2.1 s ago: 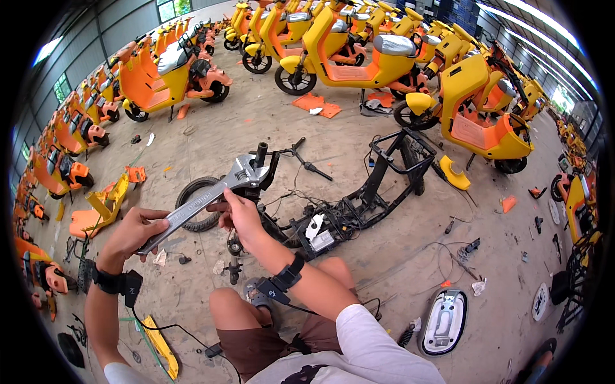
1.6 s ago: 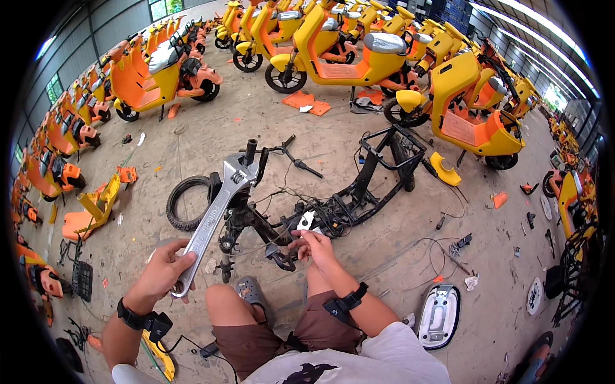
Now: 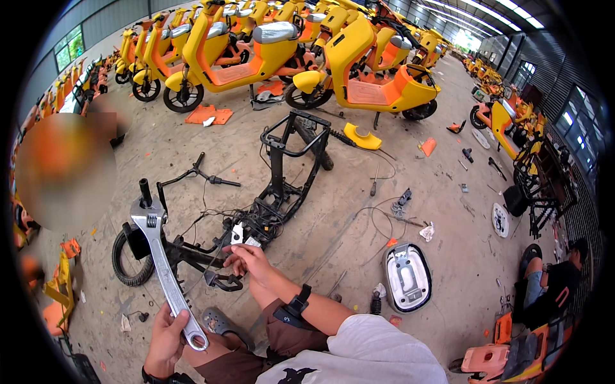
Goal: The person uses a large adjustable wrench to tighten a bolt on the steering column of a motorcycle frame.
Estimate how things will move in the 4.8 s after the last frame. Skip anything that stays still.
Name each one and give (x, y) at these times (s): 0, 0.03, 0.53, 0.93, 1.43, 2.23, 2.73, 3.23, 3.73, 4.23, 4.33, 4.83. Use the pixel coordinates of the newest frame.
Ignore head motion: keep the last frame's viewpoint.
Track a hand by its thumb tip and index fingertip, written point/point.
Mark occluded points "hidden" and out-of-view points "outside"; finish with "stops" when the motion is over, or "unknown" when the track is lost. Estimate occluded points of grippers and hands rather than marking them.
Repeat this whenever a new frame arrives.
large silver adjustable wrench: (166, 273) (166, 273) (165, 273) (165, 273) (165, 273) (177, 265) (167, 263) (167, 262) (164, 259) stops
left hand: (183, 310)/(183, 303) (183, 310)/(183, 304) (184, 312)/(183, 302) (184, 310)/(183, 301) (184, 310)/(183, 302) (190, 286)/(201, 286) (181, 275)/(193, 267) (183, 282)/(195, 272) (183, 281)/(197, 271) (184, 282)/(196, 271) (184, 282)/(195, 271) (184, 283)/(195, 285)

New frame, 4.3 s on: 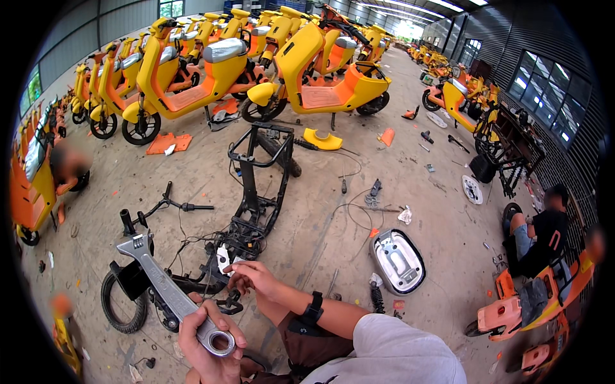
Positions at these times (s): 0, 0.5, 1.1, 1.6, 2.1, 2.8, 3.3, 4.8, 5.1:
left hand: (194, 308)/(202, 293) (194, 308)/(206, 308) unknown

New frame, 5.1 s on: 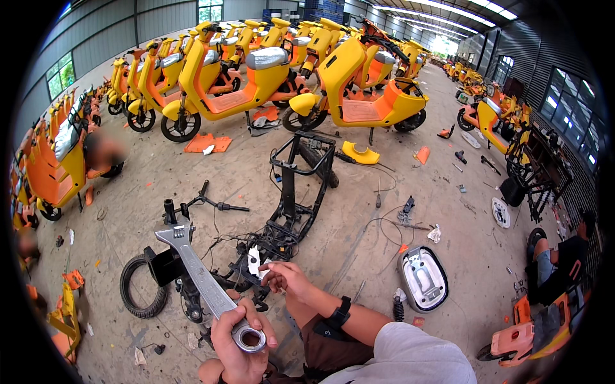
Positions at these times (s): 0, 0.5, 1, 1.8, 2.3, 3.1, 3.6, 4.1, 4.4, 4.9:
left hand: (235, 307)/(238, 294) (236, 307)/(239, 293) (234, 307)/(238, 293) (237, 306)/(239, 293) (236, 306)/(241, 292) (242, 305)/(255, 318) (244, 305)/(246, 293) unknown

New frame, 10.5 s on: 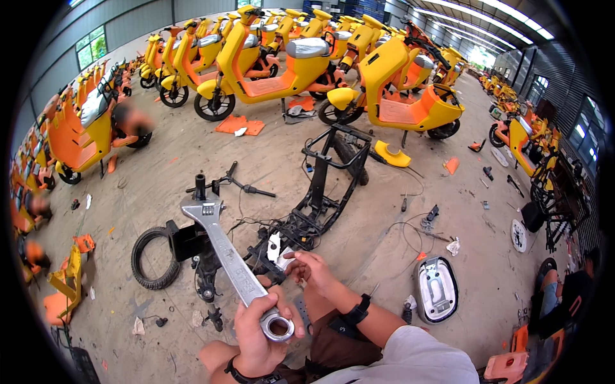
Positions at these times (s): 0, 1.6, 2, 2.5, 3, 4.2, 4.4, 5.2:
large silver adjustable wrench: (234, 264) (235, 266) (213, 273) (168, 279) (145, 251) (154, 239) (158, 245) (173, 258)
left hand: (268, 294)/(269, 284) (274, 296)/(278, 290) (237, 321)/(248, 312) (171, 351)/(157, 330) (118, 310)/(108, 291) (128, 293)/(118, 274) (141, 300)/(129, 288) (169, 319)/(163, 307)
right hand: (299, 253)/(285, 257) (279, 260)/(265, 267) (200, 241)/(181, 257) (158, 271)/(155, 285) (130, 254)/(134, 276) (141, 239)/(145, 262) (147, 245)/(151, 271) (164, 255)/(169, 283)

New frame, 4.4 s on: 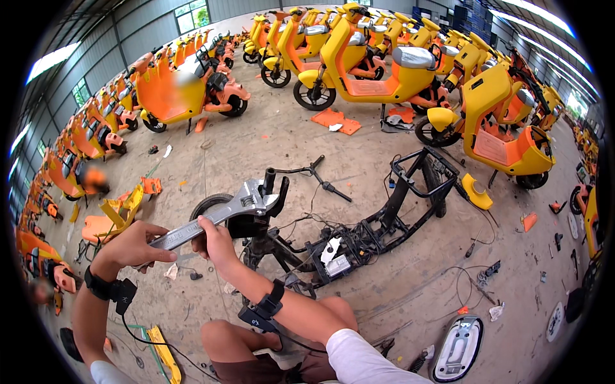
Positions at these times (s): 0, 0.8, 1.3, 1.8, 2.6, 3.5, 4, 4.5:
large silver adjustable wrench: (211, 219) (222, 234) (219, 235) (220, 235) (239, 258) (269, 264) (225, 266) (196, 233)
left hand: (175, 260)/(170, 246) (194, 284)/(194, 272) (189, 282)/(191, 270) (191, 284)/(193, 271) (230, 304)/(231, 300) (290, 324)/(289, 317) (210, 325)/(213, 312) (160, 271)/(164, 257)
right hand: (202, 215)/(198, 238) (216, 229)/(211, 253) (211, 229)/(207, 247) (212, 229)/(209, 249) (243, 241)/(227, 260) (261, 236)/(251, 237) (229, 248)/(217, 246) (204, 224)/(195, 230)

